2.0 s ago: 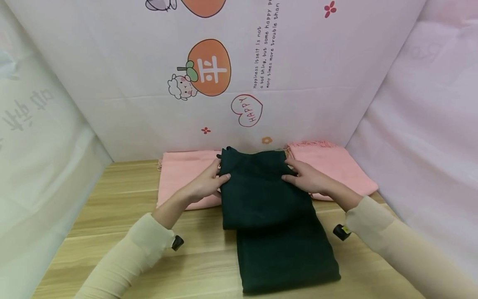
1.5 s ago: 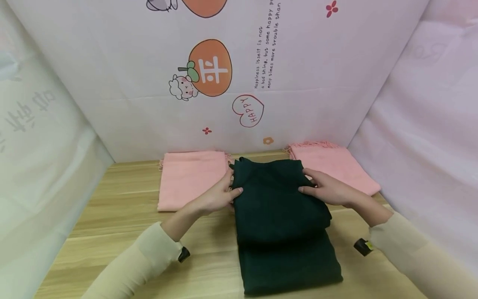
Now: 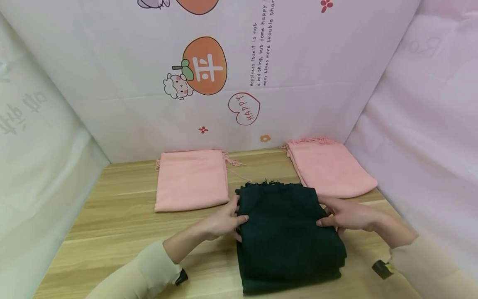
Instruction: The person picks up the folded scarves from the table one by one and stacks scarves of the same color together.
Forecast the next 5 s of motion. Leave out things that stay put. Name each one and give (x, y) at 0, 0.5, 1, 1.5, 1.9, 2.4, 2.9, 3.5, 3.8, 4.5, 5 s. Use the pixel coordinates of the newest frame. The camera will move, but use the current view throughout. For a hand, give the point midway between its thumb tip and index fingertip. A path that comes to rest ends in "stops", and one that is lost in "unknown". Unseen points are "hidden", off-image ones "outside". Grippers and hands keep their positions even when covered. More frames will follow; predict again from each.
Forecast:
folded dark green scarf: (287, 230) (284, 231) (282, 232) (273, 233) stops
left hand: (249, 204) (249, 209) (242, 209) (235, 204) (227, 192) (218, 184) (205, 178) (185, 169) (174, 168) stops
right hand: (315, 209) (314, 218) (318, 212) (309, 191) (299, 182) (286, 173) (272, 170) (254, 165) (247, 161) (237, 165) (228, 162)

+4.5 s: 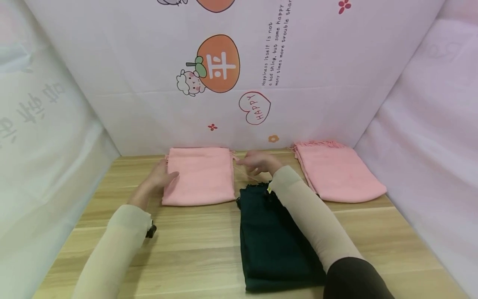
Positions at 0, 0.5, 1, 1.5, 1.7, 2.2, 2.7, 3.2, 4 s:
left hand: (177, 165) (180, 165) (177, 168) (182, 166) (182, 164) (182, 158) (178, 154) (176, 156) (175, 165)
right hand: (245, 164) (236, 161) (229, 168) (229, 166) (228, 165) (225, 158) (223, 155) (221, 158) (222, 167)

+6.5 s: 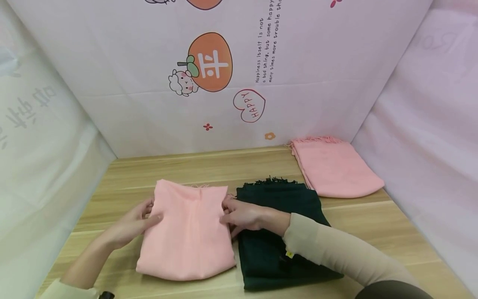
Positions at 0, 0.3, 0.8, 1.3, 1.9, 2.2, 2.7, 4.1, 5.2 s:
folded pink scarf: (189, 231) (189, 236) (187, 242) stops
left hand: (169, 206) (167, 210) (164, 213) (163, 218) (155, 228) (154, 229) (171, 201) (251, 164) (296, 152)
right hand: (225, 218) (225, 223) (225, 228) (224, 231) (229, 232) (231, 227) (244, 194) (305, 162) (357, 156)

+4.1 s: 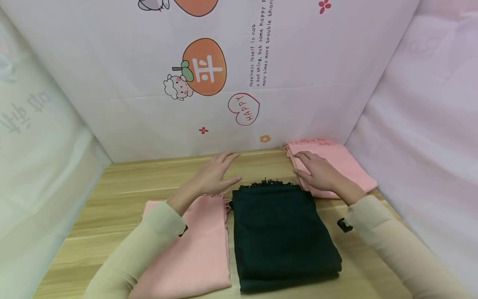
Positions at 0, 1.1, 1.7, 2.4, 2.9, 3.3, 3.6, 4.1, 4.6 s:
folded pink scarf: (336, 164) (336, 164) (336, 164) (320, 168) (320, 169) (320, 169) (321, 170) (324, 170) (328, 162)
left hand: (246, 165) (290, 153) (297, 159) (300, 161) (301, 164) (303, 168) (302, 167) (300, 166) (305, 153)
right hand: (299, 163) (350, 156) (348, 167) (343, 169) unknown

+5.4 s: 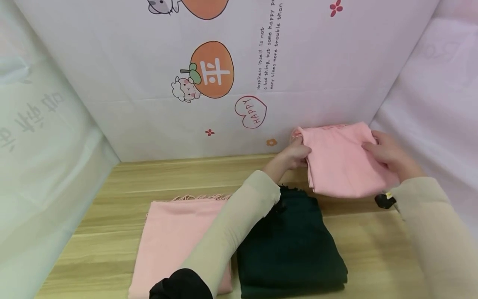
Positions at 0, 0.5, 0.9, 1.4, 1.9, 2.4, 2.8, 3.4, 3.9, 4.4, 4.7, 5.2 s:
folded pink scarf: (342, 159) (338, 160) (330, 160) (320, 163) (307, 166) (297, 167) (292, 169) (282, 171) (272, 172) (266, 174) (259, 176) (249, 181)
left hand: (316, 145) (311, 144) (303, 143) (292, 142) (280, 143) (271, 143) (266, 144) (255, 146) (247, 147) (239, 149) (234, 151) (224, 155)
right hand: (369, 136) (364, 137) (357, 137) (346, 140) (331, 144) (322, 145) (316, 146) (306, 148) (297, 150) (290, 151) (285, 152) (275, 158)

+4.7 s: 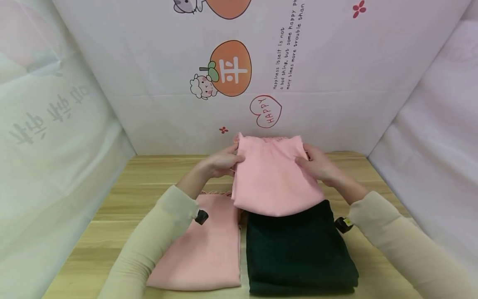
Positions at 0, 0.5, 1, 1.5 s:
folded pink scarf: (273, 174) (262, 179) (247, 188) (225, 200)
left hand: (248, 149) (238, 152) (223, 160) (205, 168)
right hand: (299, 152) (289, 158) (274, 167) (255, 176)

